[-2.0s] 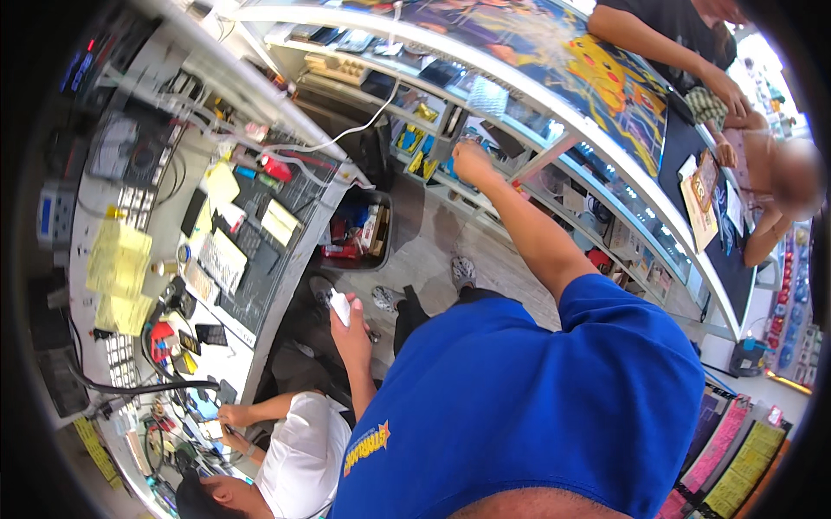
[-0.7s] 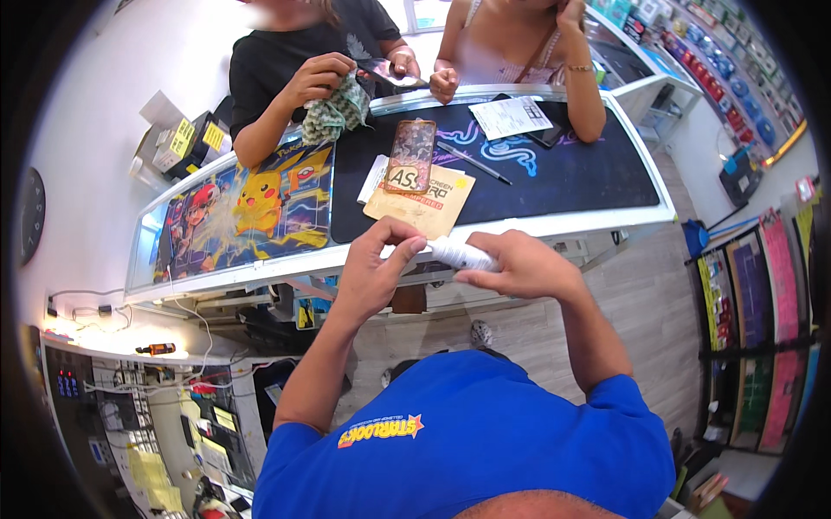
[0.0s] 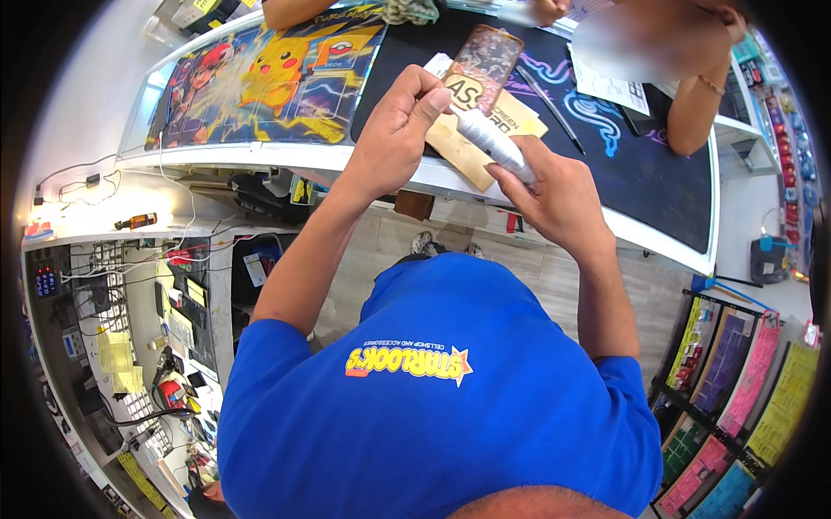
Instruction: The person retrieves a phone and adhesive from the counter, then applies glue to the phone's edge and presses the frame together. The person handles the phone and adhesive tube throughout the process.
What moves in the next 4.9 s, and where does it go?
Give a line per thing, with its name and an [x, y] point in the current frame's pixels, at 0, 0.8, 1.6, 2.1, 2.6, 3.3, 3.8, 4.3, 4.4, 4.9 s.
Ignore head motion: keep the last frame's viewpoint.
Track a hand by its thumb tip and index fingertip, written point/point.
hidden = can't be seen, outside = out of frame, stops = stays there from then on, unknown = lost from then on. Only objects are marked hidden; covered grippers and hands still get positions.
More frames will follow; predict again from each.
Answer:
white adhesive tube: [493, 143] [620, 166] [647, 188] stops
left hand: [442, 94]/[443, 105] [280, 91]/[279, 104] [462, 24]/[454, 33] outside/[461, 11] [487, 1]/[484, 21] [477, 10]/[476, 22] [477, 9]/[476, 22] [478, 7]/[472, 22] [472, 6]/[469, 22] [480, 12]/[467, 23]
right hand: [495, 174]/[510, 151] [622, 169]/[623, 174] [668, 208]/[669, 198] [658, 218]/[656, 208] [656, 220]/[655, 211] [655, 219]/[654, 210] [655, 218]/[653, 211] [658, 217]/[656, 211] [658, 219]/[656, 213] [656, 212]/[656, 209]

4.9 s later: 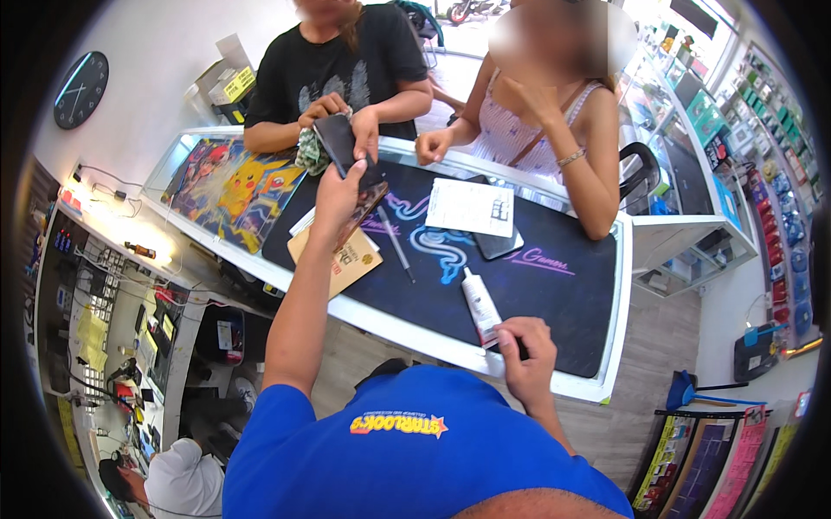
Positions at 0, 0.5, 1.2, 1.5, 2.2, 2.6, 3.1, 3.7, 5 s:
black smartphone with blue edges: [340, 144] [347, 158] [354, 189] [377, 277] [313, 246] [351, 251] [516, 266] [575, 292] [561, 279]
left hand: [363, 160]/[361, 168] [382, 159]/[381, 177] [386, 200]/[391, 199] [380, 235]/[404, 222] [359, 220]/[393, 209] [393, 225]/[421, 219] [487, 200]/[542, 218] [569, 270]/[559, 214] [563, 277]/[567, 217]
right hand: [502, 335]/[503, 332] [531, 324]/[524, 325] [555, 318]/[542, 317] [501, 276]/[431, 281] [368, 286]/[368, 242] [406, 274]/[401, 261] [523, 285]/[529, 243] [568, 307]/[570, 245] [556, 310]/[569, 242]

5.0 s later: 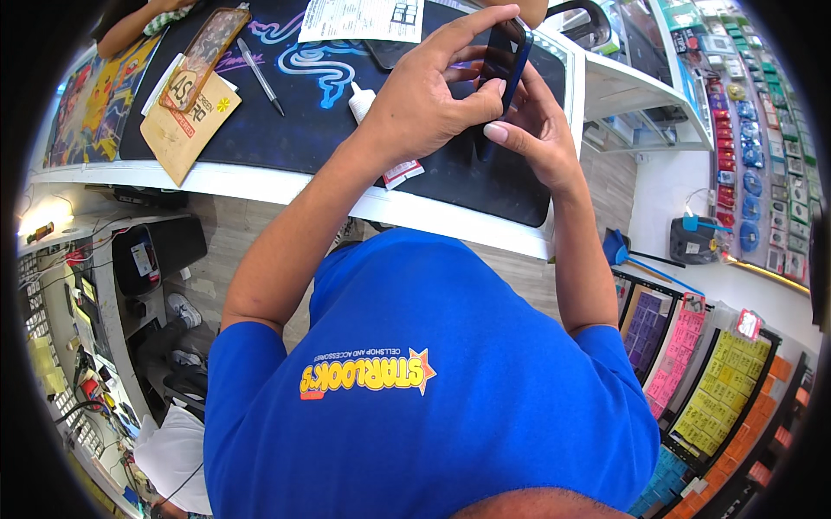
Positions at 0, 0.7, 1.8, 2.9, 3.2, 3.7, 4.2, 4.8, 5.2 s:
black smartphone with blue edges: [501, 80] [505, 79] [508, 88] [522, 77] [528, 75] [522, 75] [516, 73] [503, 77] [491, 75]
left hand: [501, 86]/[506, 10] [499, 99]/[517, 21] [489, 132]/[485, 66] [479, 141]/[492, 64] [484, 129]/[494, 52] [507, 104]/[509, 28] [510, 102]/[506, 16] [500, 94]/[493, 7] [494, 68]/[477, 2]
right hand: [490, 133]/[504, 50] [490, 136]/[507, 48] [516, 114]/[508, 55] [505, 131]/[524, 47] [512, 132]/[523, 49] [504, 138]/[515, 50] [500, 136]/[514, 45] [492, 122]/[506, 45] [488, 96]/[498, 33]

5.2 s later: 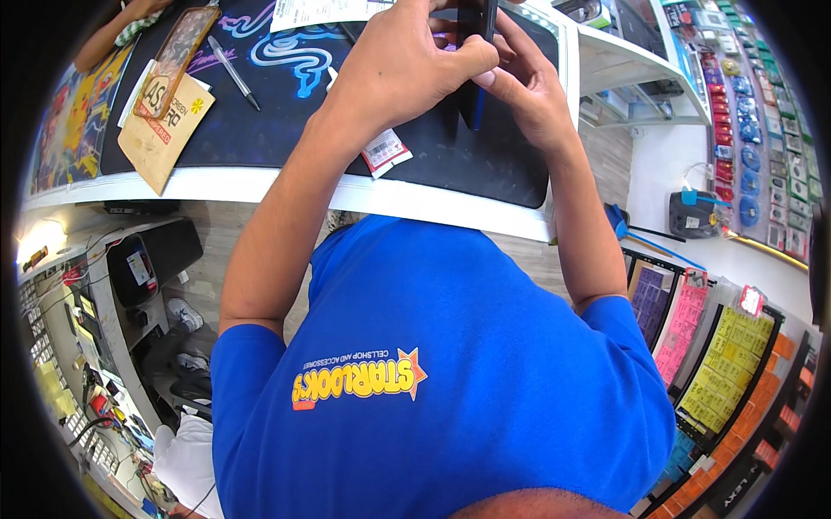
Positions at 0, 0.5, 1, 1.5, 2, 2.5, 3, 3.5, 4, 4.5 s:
black smartphone with blue edges: [478, 49] [476, 49] [472, 51] [472, 51] [473, 50] [512, 73] [509, 76] [496, 52] [521, 59] [515, 44]
left hand: [480, 41]/outside [480, 28]/outside [476, 27]/outside [478, 29]/outside [478, 39]/outside [494, 106]/[551, 19] [506, 105]/[538, 10] [498, 67]/outside [494, 80]/outside [493, 99]/[486, 31]
right hand: [475, 71]/[482, 5] [477, 86]/[480, 16] [471, 88]/[477, 15] [471, 91]/[477, 15] [471, 82]/[476, 14] [496, 122]/[514, 21] [504, 130]/[515, 24] [500, 97]/[503, 15] [547, 82]/[505, 8] [549, 31]/[516, 9]

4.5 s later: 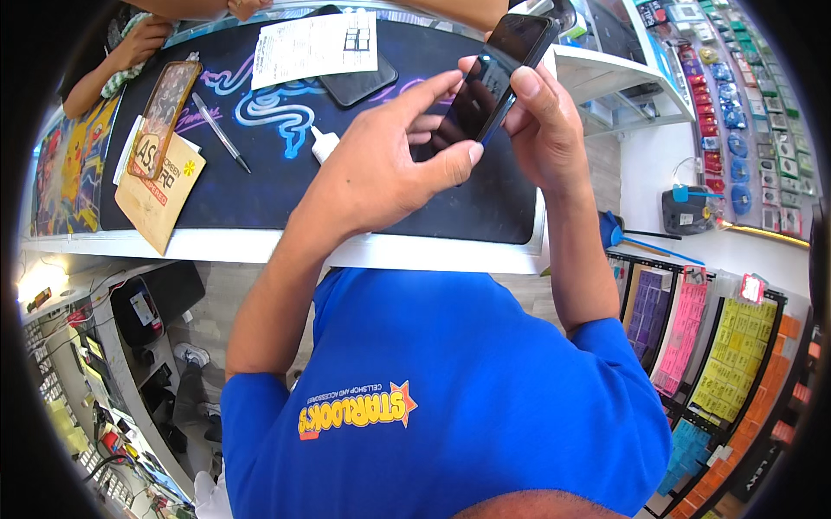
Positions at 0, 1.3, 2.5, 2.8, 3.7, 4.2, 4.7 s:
black smartphone with blue edges: [491, 90] [467, 117] [475, 113] [482, 109] [493, 114] stops
left hand: [472, 151]/[461, 77] [461, 132]/[454, 58] [469, 140]/[462, 62] [484, 155]/[477, 62] [486, 161]/[483, 69] [492, 166]/[492, 61] [488, 163]/[482, 66]
right hand: [523, 74]/[490, 48] [470, 81]/[457, 55] [481, 108]/[459, 59] [502, 127]/[487, 80] [506, 147]/[498, 91] [504, 146]/[497, 88] [494, 144]/[494, 75]

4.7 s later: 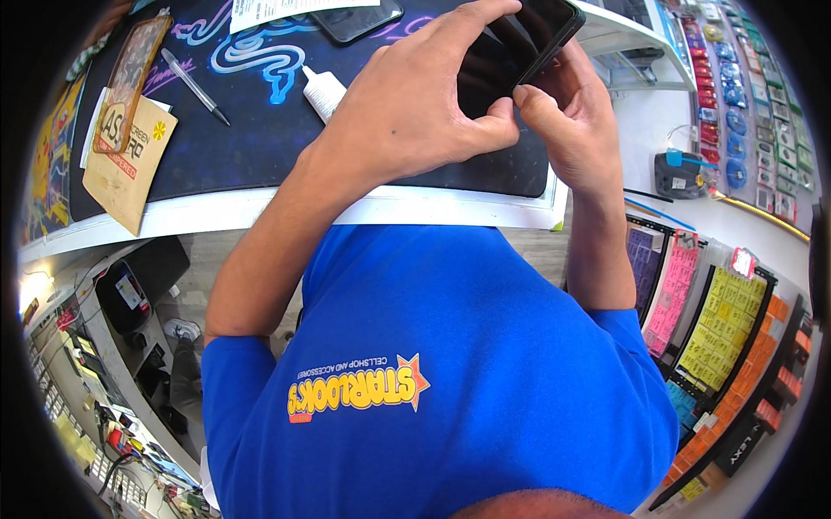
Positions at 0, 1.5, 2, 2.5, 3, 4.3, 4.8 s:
black smartphone with blue edges: [514, 57] [505, 51] [501, 53] [497, 53] [495, 51] [490, 65] [483, 60]
left hand: [514, 107]/[509, 4] [508, 101]/outside [514, 108]/outside [514, 100]/outside [512, 95]/outside [503, 94]/outside [508, 72]/outside
right hand: [519, 88]/[517, 17] [509, 85]/[504, 4] [505, 80]/outside [502, 77]/outside [506, 70]/outside [504, 54]/outside [496, 57]/outside

